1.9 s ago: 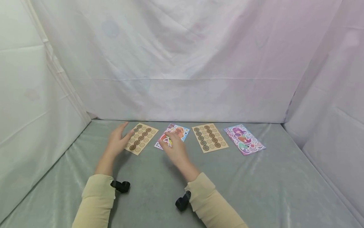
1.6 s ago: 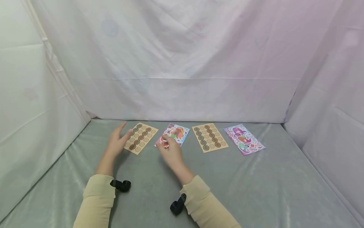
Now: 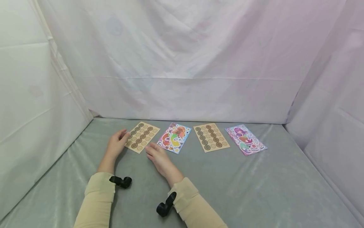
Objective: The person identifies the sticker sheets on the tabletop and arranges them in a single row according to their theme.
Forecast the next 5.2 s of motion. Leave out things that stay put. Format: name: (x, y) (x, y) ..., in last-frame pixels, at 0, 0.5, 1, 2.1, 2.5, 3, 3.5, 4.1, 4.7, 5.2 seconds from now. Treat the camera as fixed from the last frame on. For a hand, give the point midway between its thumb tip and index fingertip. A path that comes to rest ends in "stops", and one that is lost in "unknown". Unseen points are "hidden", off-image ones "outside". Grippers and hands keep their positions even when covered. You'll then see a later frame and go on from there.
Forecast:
tan sheet of round stickers: (142, 137) (142, 137) (142, 138) (142, 137) (141, 136) (141, 135) (140, 132) (145, 131) (148, 129) (145, 132)
left hand: (126, 131) (126, 131) (126, 132) (126, 132) (125, 130) (122, 129) (122, 126) (124, 121) (126, 119) (127, 121)
right hand: (148, 146) (149, 145) (149, 145) (148, 145) (148, 144) (150, 142) (153, 140) (157, 135) (162, 131) (162, 131)

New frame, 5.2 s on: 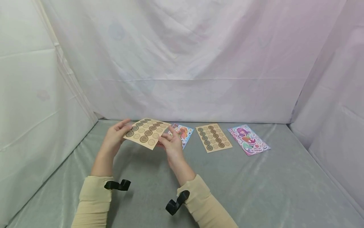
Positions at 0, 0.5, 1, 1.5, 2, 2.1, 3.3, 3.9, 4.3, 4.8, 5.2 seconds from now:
tan sheet of round stickers: (147, 132) (142, 135) (141, 135) (139, 139) (136, 145) (136, 146) (137, 157) (135, 160) (133, 163) (131, 166) (130, 169)
left hand: (130, 122) (130, 124) (129, 124) (126, 128) (123, 137) (122, 139) (123, 152) (122, 154) (120, 156) (118, 159) (115, 161)
right hand: (164, 132) (161, 133) (159, 134) (157, 139) (154, 143) (154, 145) (154, 154) (152, 158) (149, 162) (146, 164) (144, 167)

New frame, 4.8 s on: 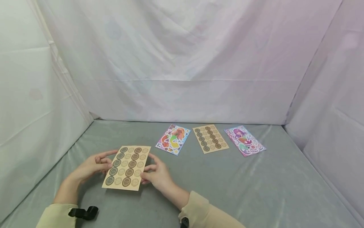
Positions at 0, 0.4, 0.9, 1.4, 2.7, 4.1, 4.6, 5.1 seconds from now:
tan sheet of round stickers: (127, 167) (126, 170) (124, 173) (125, 175) (124, 177) stops
left hand: (114, 159) (111, 162) (111, 163) (112, 165) (112, 167) stops
right hand: (143, 165) (141, 168) (140, 171) (140, 173) (140, 176) (138, 176) stops

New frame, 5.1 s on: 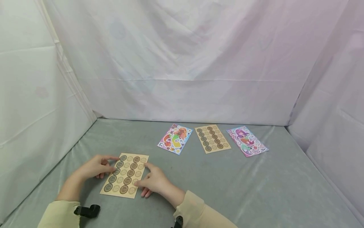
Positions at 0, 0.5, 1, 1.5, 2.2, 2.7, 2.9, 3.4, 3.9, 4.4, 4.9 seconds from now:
left hand: (117, 165) (115, 161) (115, 158) (113, 150) (116, 144) (120, 143) (125, 144) (136, 146) (145, 145) (157, 139) (172, 136)
right hand: (138, 175) (137, 174) (139, 171) (142, 165) (148, 156) (154, 152) (160, 150) (171, 150) (184, 146) (196, 139) (208, 135)

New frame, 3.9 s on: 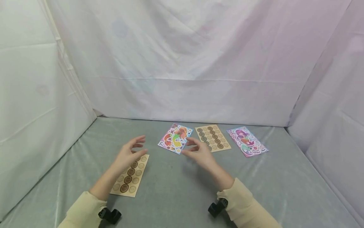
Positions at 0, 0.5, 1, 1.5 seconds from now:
left hand: (146, 144) (158, 138) (173, 135) (185, 135)
right hand: (184, 145) (197, 139) (209, 135) (219, 133)

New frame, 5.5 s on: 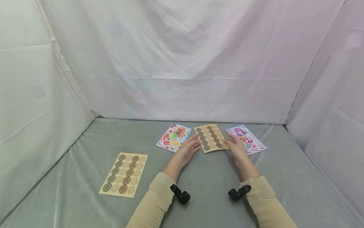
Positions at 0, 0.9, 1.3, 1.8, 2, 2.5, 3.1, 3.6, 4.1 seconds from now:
tan sheet of round stickers: (212, 138) (213, 139) (212, 141) (210, 142) (210, 141) (211, 140) (208, 138) (207, 138) (204, 140)
left hand: (199, 138) (198, 139) (198, 140) (197, 139) (197, 139) (198, 138) (195, 136) (193, 136) (189, 137)
right hand: (227, 138) (228, 139) (227, 141) (225, 141) (225, 141) (225, 141) (223, 139) (223, 137) (220, 137)

